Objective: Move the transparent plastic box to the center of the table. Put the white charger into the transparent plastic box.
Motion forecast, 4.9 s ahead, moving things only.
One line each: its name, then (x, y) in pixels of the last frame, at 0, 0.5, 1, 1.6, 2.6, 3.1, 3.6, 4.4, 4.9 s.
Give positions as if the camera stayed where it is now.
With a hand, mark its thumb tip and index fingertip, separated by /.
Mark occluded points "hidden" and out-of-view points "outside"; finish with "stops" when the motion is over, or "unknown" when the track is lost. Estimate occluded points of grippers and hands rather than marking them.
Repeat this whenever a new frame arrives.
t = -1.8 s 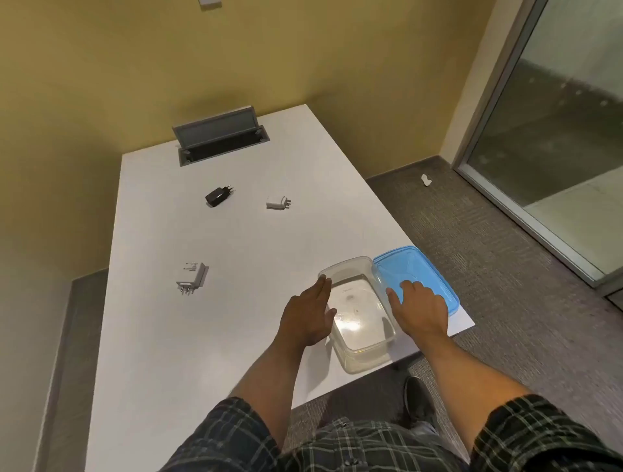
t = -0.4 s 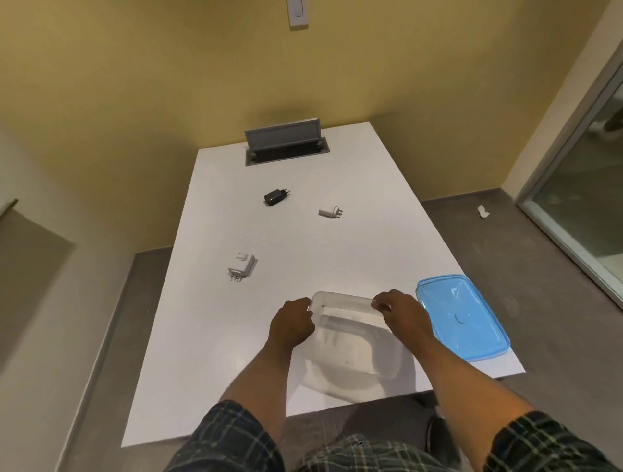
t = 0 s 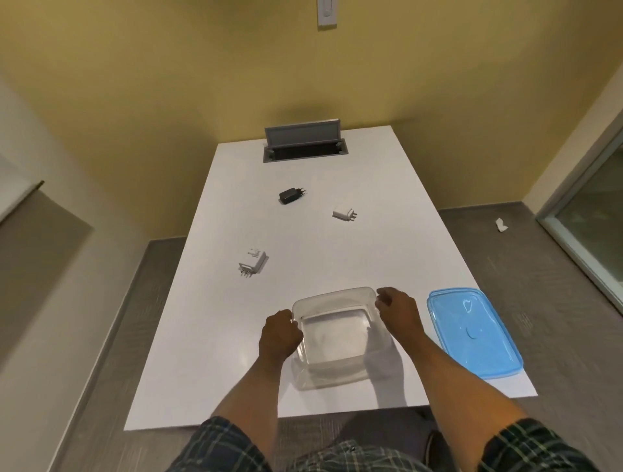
large white charger: (252, 261) (252, 261) (252, 261) (252, 261) (252, 261) (247, 266) (273, 250) (314, 311) (319, 328)
left hand: (292, 327)/(295, 324) (293, 321)/(295, 318) (293, 323)/(297, 326) (277, 307)/(264, 288) (259, 305)/(243, 289) (257, 301)/(244, 287) (257, 305)/(245, 289) (280, 345)/(266, 323) (280, 347)/(267, 324)
right hand: (383, 305)/(379, 295) (386, 313)/(379, 308) (383, 309)/(381, 302) (351, 283)/(354, 271) (262, 267)/(249, 250) (250, 258)/(249, 260) (265, 259)/(280, 244) (303, 320)/(327, 309) (306, 330)/(329, 322)

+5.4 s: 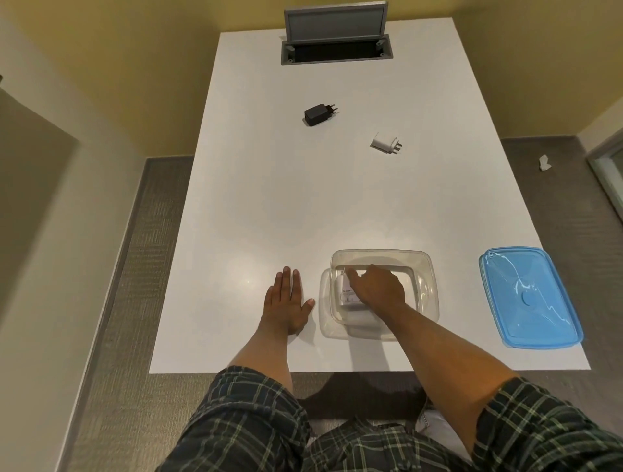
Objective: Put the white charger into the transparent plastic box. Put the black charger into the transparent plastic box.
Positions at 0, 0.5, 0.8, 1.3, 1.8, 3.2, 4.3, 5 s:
black charger: (318, 114) (318, 114) (318, 114) (318, 114) (318, 114) (318, 114) (311, 124) (325, 156)
left hand: (310, 299)/(294, 272) (311, 298)/(294, 272) (311, 298)/(294, 272) (310, 298)/(293, 271) (303, 282)/(291, 257) (295, 201)/(286, 184) (296, 204)/(287, 185) (298, 241)/(286, 222)
right hand: (350, 268)/(365, 281) (358, 273)/(362, 276) (353, 277)/(358, 281) (356, 277)/(362, 283) (342, 245)/(350, 251) (325, 153)/(321, 130) (323, 125)/(320, 120) (322, 164)/(332, 149)

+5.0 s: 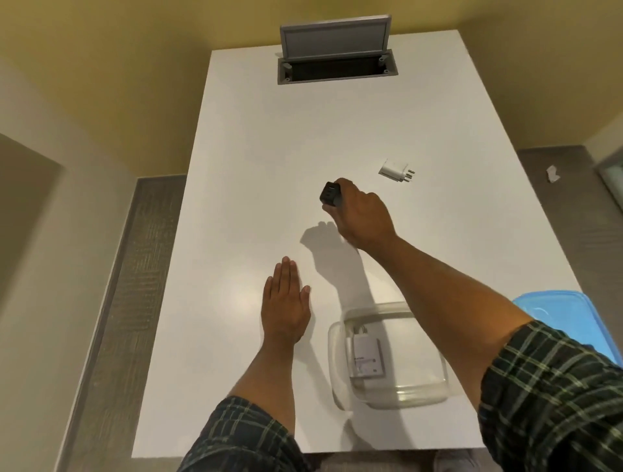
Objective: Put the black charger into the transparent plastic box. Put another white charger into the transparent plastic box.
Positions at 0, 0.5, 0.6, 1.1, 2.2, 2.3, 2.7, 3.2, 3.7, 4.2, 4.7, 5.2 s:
black charger: (332, 195) (358, 263) (366, 291) (380, 353) (399, 362) (399, 363) (398, 352) (392, 355) stops
left hand: (302, 288)/(289, 265) (323, 359)/(305, 327) (326, 364)/(306, 331) (326, 362)/(306, 329) (326, 362)/(306, 329) (326, 362)/(306, 329) (326, 362)/(306, 328) (326, 362)/(306, 329) (326, 362)/(306, 328) (326, 361)/(306, 329) (326, 325)/(310, 296) (326, 282)/(312, 259)
right hand: (329, 204)/(340, 187) (351, 280)/(359, 251) (360, 306)/(364, 275) (385, 370)/(392, 352) (410, 380)/(384, 369) (405, 381)/(383, 370) (396, 379)/(396, 332) (393, 366)/(412, 361) (398, 375)/(406, 365) (392, 360)/(405, 354) (382, 272)/(398, 291) (385, 229)/(384, 215)

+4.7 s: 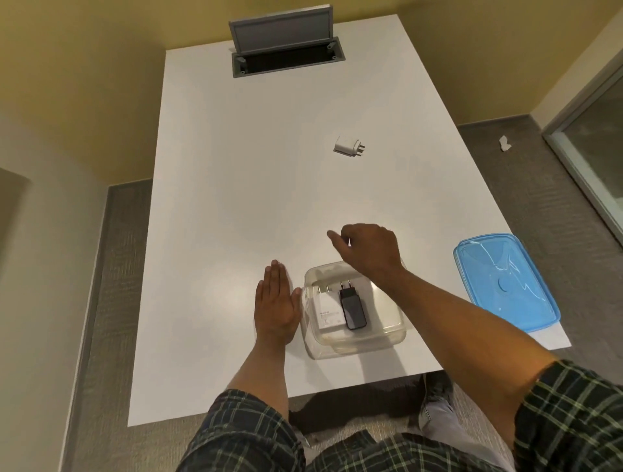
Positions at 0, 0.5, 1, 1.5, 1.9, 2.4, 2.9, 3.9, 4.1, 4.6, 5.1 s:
small white charger: (349, 146) (349, 146) (346, 149) (343, 152) (341, 154) (355, 179) (353, 260) (371, 301) stops
left hand: (294, 288)/(278, 264) (292, 252)/(278, 233) (290, 230)/(278, 211) (290, 231)/(278, 210) (290, 232)/(279, 213) (290, 229)/(279, 211) (294, 311)/(280, 286) (303, 323)/(284, 298) stops
right hand: (333, 229)/(350, 246) (339, 197)/(339, 186) (341, 154)/(339, 136) (347, 151)/(342, 144) (353, 172)/(340, 157) (364, 200)/(358, 171) (361, 276)/(350, 247) (386, 295)/(364, 293) (389, 296)/(363, 300) (388, 297)/(362, 309) (390, 317)/(375, 303)

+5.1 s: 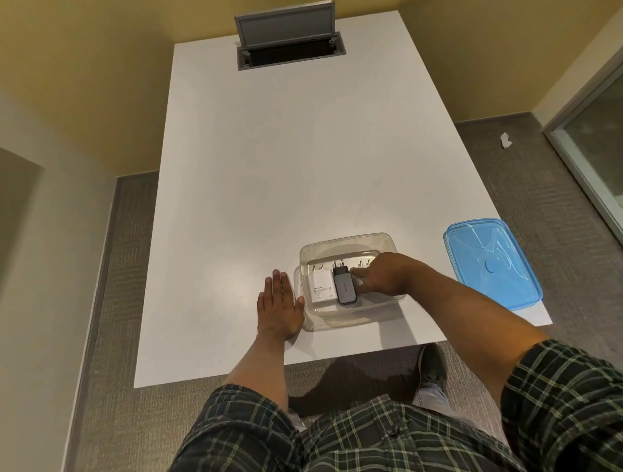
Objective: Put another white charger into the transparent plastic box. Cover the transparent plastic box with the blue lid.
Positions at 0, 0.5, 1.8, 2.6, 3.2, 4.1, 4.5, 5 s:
blue plastic lid: (492, 265) (492, 265) (492, 265) (492, 265) (470, 260) (378, 160) (358, 177) (346, 231)
left hand: (298, 297)/(281, 274) (299, 297)/(282, 274) (427, 242)/(421, 240) (447, 290)/(464, 264) (443, 279)/(451, 267) (374, 203)/(368, 211) (335, 224)/(338, 215) (294, 251)/(303, 231)
right hand: (380, 292)/(367, 281) (386, 277)/(365, 270) (482, 256)/(482, 255) (472, 306)/(484, 297) (473, 298)/(479, 295) (429, 207)/(427, 207) (380, 235)/(383, 235) (400, 225)/(398, 236)

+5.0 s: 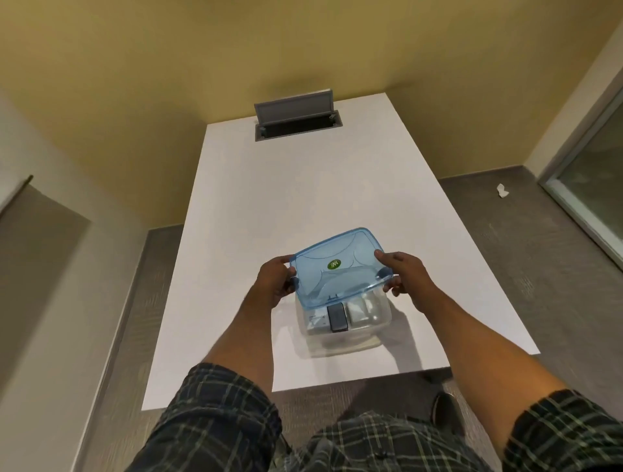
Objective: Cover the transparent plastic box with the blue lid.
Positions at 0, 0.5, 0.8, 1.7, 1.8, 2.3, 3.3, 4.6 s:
blue plastic lid: (340, 267) (341, 286) (342, 289) (342, 297) stops
left hand: (290, 279)/(298, 263) (296, 285)/(296, 277) (297, 286)/(302, 285) (294, 290)/(297, 289) (293, 292)/(297, 291) (295, 293)/(296, 291) (296, 296)/(296, 297) (318, 330)/(291, 269)
right hand: (375, 254)/(378, 266) (370, 283)/(389, 287) (370, 289)/(390, 294) (372, 300)/(393, 298) (373, 303)/(393, 299) (372, 304)/(390, 300) (384, 317)/(386, 292) (368, 297)/(368, 267)

